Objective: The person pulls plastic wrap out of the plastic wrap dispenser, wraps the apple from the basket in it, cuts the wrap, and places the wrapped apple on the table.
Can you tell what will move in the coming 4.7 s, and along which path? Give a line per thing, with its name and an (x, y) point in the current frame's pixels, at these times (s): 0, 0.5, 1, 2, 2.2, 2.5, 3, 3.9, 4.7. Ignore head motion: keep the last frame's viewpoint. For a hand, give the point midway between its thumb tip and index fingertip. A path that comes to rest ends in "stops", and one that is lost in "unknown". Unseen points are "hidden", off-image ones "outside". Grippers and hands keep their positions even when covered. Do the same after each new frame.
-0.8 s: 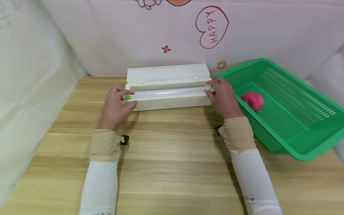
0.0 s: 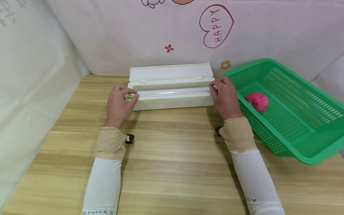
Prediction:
left hand: (140, 94) (140, 91) (139, 89) (135, 87) (136, 87) (137, 86) (137, 86) (135, 83) (133, 81)
right hand: (213, 86) (214, 86) (213, 84) (215, 82) (215, 81) (217, 80) (218, 79) (220, 77) (221, 75)

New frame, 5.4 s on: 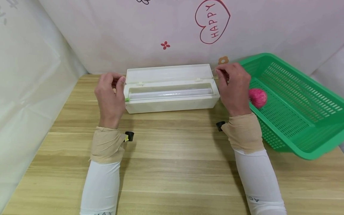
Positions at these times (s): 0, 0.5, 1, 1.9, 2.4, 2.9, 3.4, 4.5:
left hand: (126, 78) (124, 76) (123, 74) (121, 72) (120, 71) (119, 71) (118, 70) (116, 67)
right hand: (220, 69) (220, 67) (222, 65) (225, 62) (228, 60) (230, 59) (232, 58) (235, 54)

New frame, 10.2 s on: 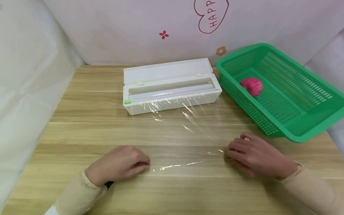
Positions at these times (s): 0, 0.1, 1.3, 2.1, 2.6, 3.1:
white plastic wrap dispenser: (171, 88) (171, 88) (171, 88) (171, 87) (169, 78) hidden
left hand: (150, 169) (150, 167) (135, 126) (129, 104) (130, 90) unknown
right hand: (233, 157) (231, 156) (229, 122) (223, 92) (220, 85) unknown

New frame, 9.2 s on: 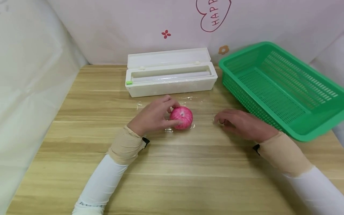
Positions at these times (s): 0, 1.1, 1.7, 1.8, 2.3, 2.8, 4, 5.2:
clear plastic wrap sheet: (176, 110) (175, 109) (171, 110) (171, 110) (170, 112) (169, 112) (170, 113) (165, 115)
left hand: (183, 118) (183, 116) (183, 117) (183, 117) (183, 114) (182, 114) (180, 117) (143, 139)
right hand: (222, 125) (211, 111) (194, 109) (190, 108) (181, 111) (180, 115) (183, 121) (184, 121)

